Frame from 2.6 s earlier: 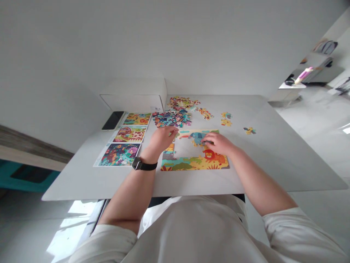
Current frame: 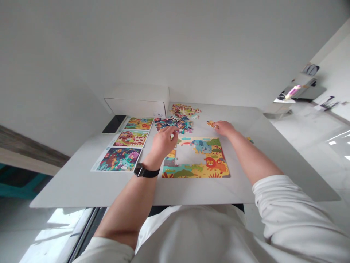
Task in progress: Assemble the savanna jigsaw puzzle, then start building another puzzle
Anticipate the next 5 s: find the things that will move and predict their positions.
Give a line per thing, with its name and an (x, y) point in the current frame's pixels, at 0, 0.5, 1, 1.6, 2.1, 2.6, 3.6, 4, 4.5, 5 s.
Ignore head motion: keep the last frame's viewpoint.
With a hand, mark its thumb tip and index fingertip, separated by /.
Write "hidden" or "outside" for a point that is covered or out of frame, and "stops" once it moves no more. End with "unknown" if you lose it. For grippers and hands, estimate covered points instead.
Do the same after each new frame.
orange and yellow puzzle piece: (211, 123) (211, 123) (204, 124) (194, 145) (192, 146) (189, 144) (177, 150) stops
left hand: (176, 133)/(179, 131) (173, 129)/(175, 129) (176, 128)/(175, 127) (187, 144)/(184, 146) (186, 145)/(182, 147) (183, 142)/(182, 144) (173, 146)/(169, 144) stops
right hand: (215, 128)/(212, 127) (211, 127)/(213, 123) (205, 122)/(205, 119) (195, 143)/(196, 138) (195, 143)/(196, 136) (195, 148)/(192, 140) (185, 152)/(181, 149) (184, 153)/(180, 150) (185, 153)/(179, 152) (185, 157)/(180, 152)

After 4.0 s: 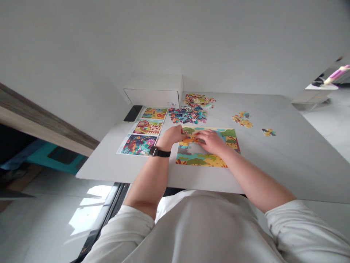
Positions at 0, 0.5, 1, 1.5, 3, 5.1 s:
left hand: (187, 137)/(182, 133) (187, 137)/(182, 133) (187, 137)/(183, 133) (185, 136)/(182, 133) (189, 114)/(186, 122) (184, 107)/(184, 115)
right hand: (197, 142)/(193, 140) (197, 143)/(192, 141) (197, 146)/(192, 141) (198, 146)/(193, 141) (244, 121)/(240, 119) unknown

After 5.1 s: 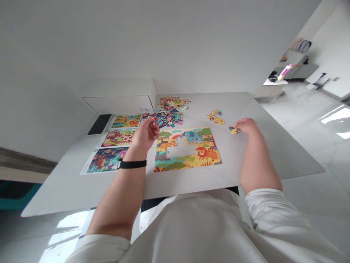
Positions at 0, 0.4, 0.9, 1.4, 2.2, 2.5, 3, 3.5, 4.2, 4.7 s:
yellow and dark blue puzzle piece: hidden (224, 112) (187, 126) (181, 134) (182, 140) (181, 141) (182, 145) (183, 149) stops
left hand: (154, 113)/(155, 121) (156, 115)/(156, 121) (167, 123)/(164, 125) (179, 131)/(173, 134) (181, 137)/(176, 139) (181, 140)/(176, 141) (178, 146)/(177, 145) (177, 148)/(176, 144) (177, 156)/(180, 148) (179, 156)/(181, 150)

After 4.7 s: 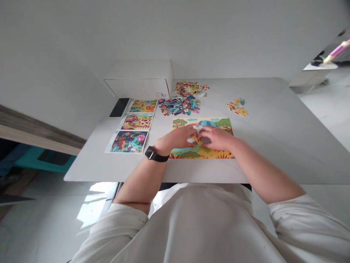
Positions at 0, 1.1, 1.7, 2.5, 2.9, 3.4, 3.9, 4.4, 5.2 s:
mostly yellow puzzle piece: (242, 112) (242, 112) (242, 112) (242, 112) (242, 112) (242, 111) (245, 109) (209, 128) (205, 133)
left hand: (193, 145)/(197, 139) (197, 146)/(197, 137) (190, 138)/(192, 132) (185, 127)/(194, 127) (186, 126)/(193, 124) (189, 125)/(193, 124) (191, 125)/(193, 124) (200, 125)/(198, 126) (202, 130)/(200, 132)
right hand: (203, 146)/(198, 141) (202, 144)/(199, 143) (202, 143)/(199, 144) (223, 118)/(220, 118) (255, 115)/(253, 112) (241, 115)/(245, 112) (243, 111)/(244, 108) (209, 122)/(206, 121) (203, 127)/(202, 123)

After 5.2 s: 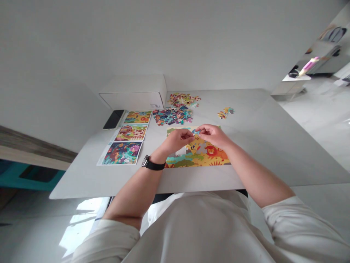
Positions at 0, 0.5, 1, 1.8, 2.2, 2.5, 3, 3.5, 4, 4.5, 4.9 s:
left hand: (195, 139)/(193, 140) (194, 138)/(191, 139) (195, 139)/(192, 141) (195, 141)/(193, 142) (194, 142)/(193, 143) (192, 145)/(194, 145) (193, 150)/(193, 145) (192, 151)/(194, 148) (192, 151)/(194, 150) stops
right hand: (196, 136)/(194, 132) (198, 136)/(194, 132) (200, 137)/(194, 133) (198, 137)/(194, 135) (198, 138)/(195, 135) (199, 140)/(195, 139) (200, 141)/(193, 139) (200, 141)/(193, 139) (206, 142)/(201, 141) (206, 148)/(204, 147) (206, 150)/(203, 146)

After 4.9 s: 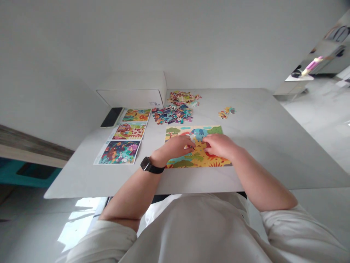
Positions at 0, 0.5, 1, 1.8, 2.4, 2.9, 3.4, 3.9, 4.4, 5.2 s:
yellow puzzle piece with red markings: (224, 114) (224, 114) (224, 114) (232, 121) (204, 123) (192, 131) (190, 133) (187, 135) stops
left hand: (191, 149)/(196, 150) (194, 155)/(198, 154) (193, 143)/(197, 140) (180, 127)/(183, 122) (183, 126)/(182, 125) (189, 132)/(184, 136) (186, 132)/(182, 136) (180, 131)/(180, 133) (176, 138)/(182, 138) (182, 141)/(184, 140)
right hand: (206, 150)/(202, 147) (204, 153)/(199, 146) (226, 121)/(224, 118) (231, 125)/(233, 120) (208, 129)/(208, 117) (198, 138)/(194, 124) (198, 139)/(192, 129) (193, 141)/(190, 137) (193, 141)/(190, 140) (194, 143)/(190, 141)

